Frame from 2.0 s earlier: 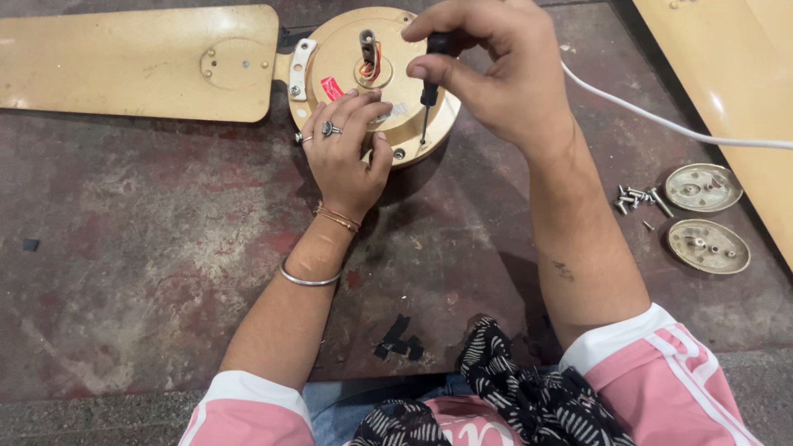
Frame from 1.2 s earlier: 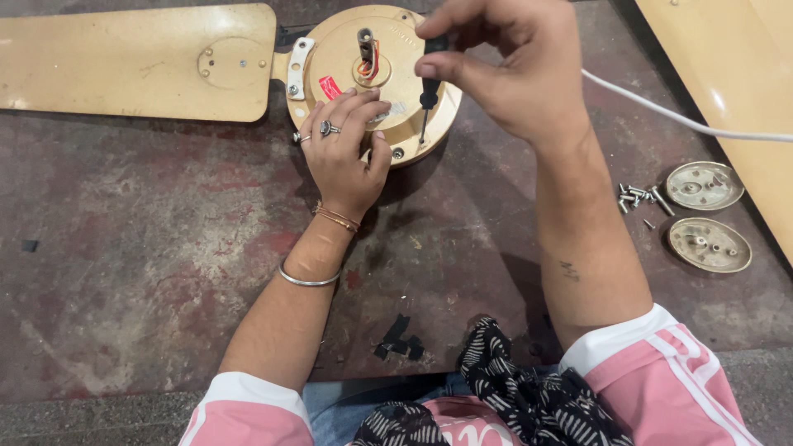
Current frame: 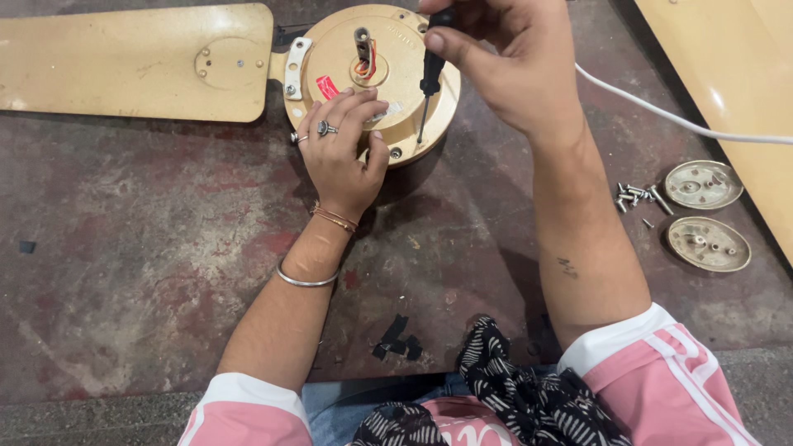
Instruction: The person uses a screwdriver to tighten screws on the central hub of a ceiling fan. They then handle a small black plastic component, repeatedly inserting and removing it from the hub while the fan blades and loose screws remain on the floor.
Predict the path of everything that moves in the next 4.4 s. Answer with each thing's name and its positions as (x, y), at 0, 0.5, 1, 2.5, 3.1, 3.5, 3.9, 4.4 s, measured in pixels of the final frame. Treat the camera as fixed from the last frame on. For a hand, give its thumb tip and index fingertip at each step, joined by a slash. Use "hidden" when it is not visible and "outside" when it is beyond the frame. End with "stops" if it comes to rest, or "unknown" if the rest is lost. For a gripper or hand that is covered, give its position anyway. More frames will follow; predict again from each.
black-handled screwdriver: (431, 77) (427, 79) (423, 80) (417, 97) (416, 103) (419, 97) (421, 95) (421, 85)
right hand: (428, 37)/(433, 6) (416, 65)/(428, 26) (425, 67)/(402, 22) (428, 82)/(413, 57) (424, 91)/(410, 67) (421, 82)/(409, 58) (416, 75)/(416, 41) (429, 65)/(412, 38)

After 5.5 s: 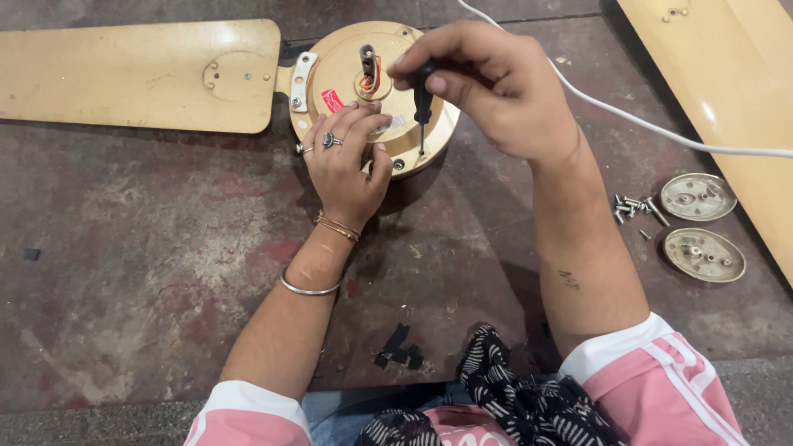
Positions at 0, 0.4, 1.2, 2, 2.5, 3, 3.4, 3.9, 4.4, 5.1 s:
black-handled screwdriver: (423, 105) (425, 108) (419, 92) (401, 102) (395, 109) (401, 109) (399, 110) (395, 107) (393, 102) (398, 111)
left hand: (379, 144)/(384, 120) (379, 143)/(383, 119) (380, 145)/(384, 120) (379, 142)/(383, 118) (379, 141)/(383, 118) (378, 140)/(382, 117) (379, 139)/(383, 116) (372, 106)/(376, 67) (419, 96)/(391, 63) (412, 112)/(407, 81)
right hand: (430, 89)/(413, 62) (424, 90)/(409, 60) (440, 76)/(431, 15) (393, 97)/(396, 46) (408, 88)/(395, 45) (414, 75)/(404, 49) (405, 85)/(407, 35) (399, 69)/(386, 42) (389, 74)/(381, 42) (402, 81)/(396, 54)

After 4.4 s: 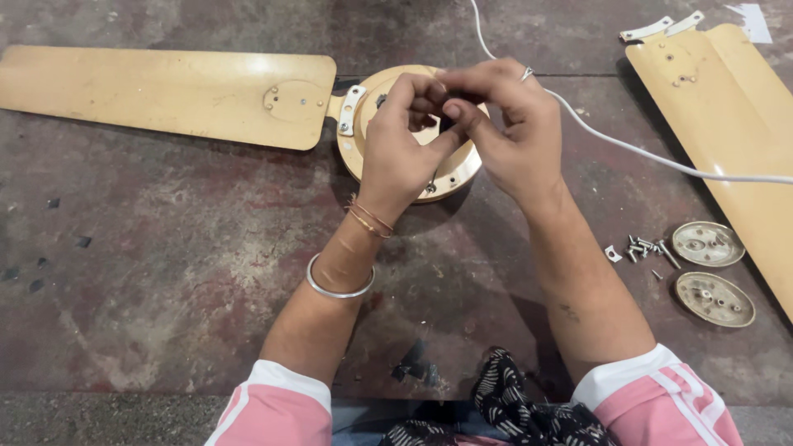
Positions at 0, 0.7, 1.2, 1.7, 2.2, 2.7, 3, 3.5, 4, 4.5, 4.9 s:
black-handled screwdriver: (444, 129) (449, 136) (442, 138) (436, 138) (453, 135) (453, 129) (453, 119) (455, 112) (458, 130) (453, 128) (453, 121)
left hand: (465, 126)/(443, 96) (459, 138)/(456, 113) (451, 144)/(427, 122) (466, 139)/(432, 115) (455, 139)/(449, 118) (428, 175)/(444, 141) (434, 188)/(440, 146) (433, 173)/(439, 127) (447, 185)/(445, 120) (442, 124)/(455, 59) (458, 116)/(441, 95)
right hand: (446, 104)/(443, 77) (457, 110)/(457, 87) (446, 127)/(450, 91) (433, 152)/(445, 104) (448, 121)/(470, 79) (452, 112)/(474, 65) (445, 122)/(471, 57) (452, 117)/(472, 64) (453, 106)/(480, 85) (462, 104)/(463, 76) (449, 114)/(458, 82)

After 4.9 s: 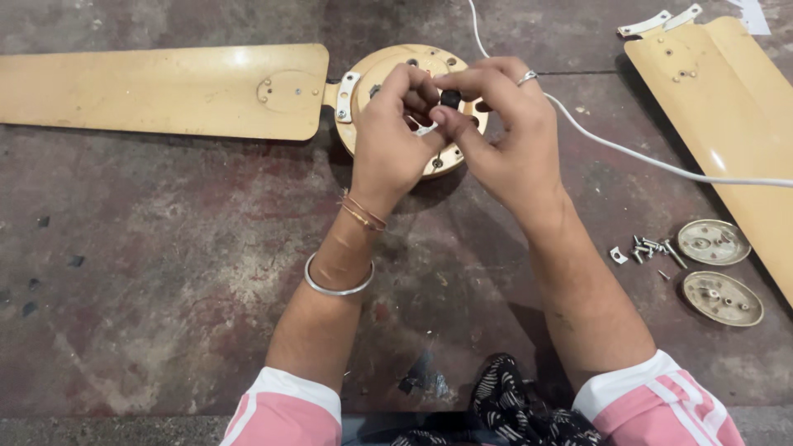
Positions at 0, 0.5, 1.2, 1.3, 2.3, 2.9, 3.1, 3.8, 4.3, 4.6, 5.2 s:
left hand: (450, 116)/(433, 96) (450, 121)/(433, 86) (442, 129)/(444, 82) (445, 126)/(444, 83) (462, 133)/(451, 71) (459, 136)/(444, 44) (456, 129)/(440, 52) (460, 137)/(442, 44) (456, 133)/(446, 55) (448, 138)/(445, 76) (463, 144)/(458, 73)
right hand: (441, 114)/(448, 82) (468, 110)/(435, 79) (449, 102)/(458, 82) (447, 103)/(455, 85) (459, 99)/(454, 79) (447, 105)/(459, 73) (441, 118)/(451, 91) (453, 95)/(461, 77) (459, 94)/(462, 65) (438, 124)/(447, 96) (451, 98)/(455, 78)

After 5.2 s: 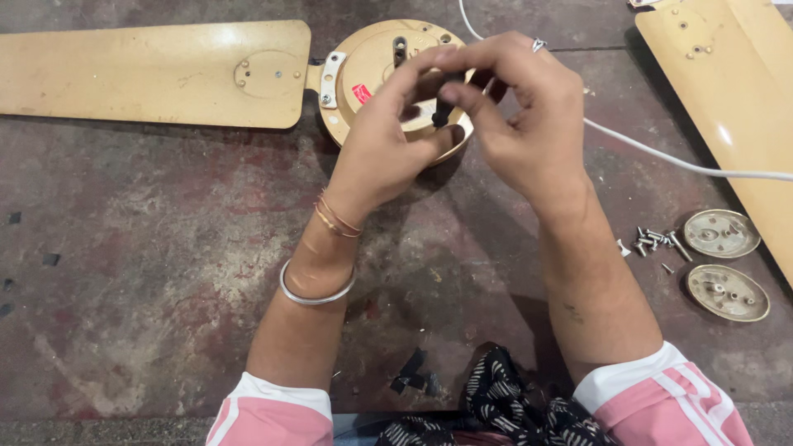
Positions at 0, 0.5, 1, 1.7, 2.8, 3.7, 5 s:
black-handled screwdriver: (442, 114) (439, 109) (441, 98) (439, 108) (441, 98) (439, 102) (445, 106)
left hand: (456, 133)/(451, 53) (454, 125)/(448, 48) (455, 116)/(458, 63) (446, 114)/(435, 76) (447, 108)/(441, 62) (441, 108)/(418, 85) (448, 115)/(442, 73)
right hand: (443, 81)/(447, 58) (453, 89)/(458, 47) (462, 79)/(467, 32) (435, 88)/(442, 61) (451, 67)/(449, 29) (433, 86)/(435, 42) (455, 77)/(454, 54)

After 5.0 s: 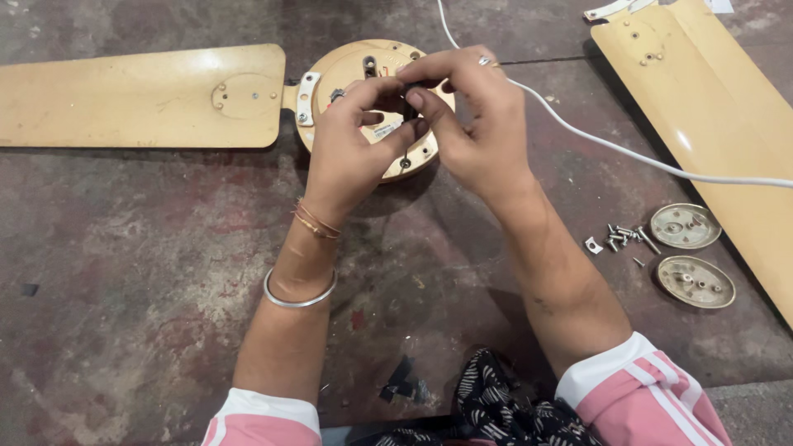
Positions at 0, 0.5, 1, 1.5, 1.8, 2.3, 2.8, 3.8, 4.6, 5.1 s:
left hand: (415, 127)/(406, 89) (415, 128)/(406, 95) (417, 127)/(408, 92) (421, 126)/(411, 91) (424, 119)/(406, 102) (408, 127)/(410, 89) (423, 133)/(406, 96) (419, 133)/(417, 100) (420, 129)/(414, 93) (416, 130)/(408, 106)
right hand: (415, 92)/(411, 71) (405, 99)/(406, 67) (408, 100)/(401, 76) (409, 100)/(399, 77) (397, 113)/(411, 64) (402, 108)/(411, 71) (403, 106)/(406, 79) (410, 106)/(419, 84) (410, 104)/(420, 77) (421, 96)/(415, 72)

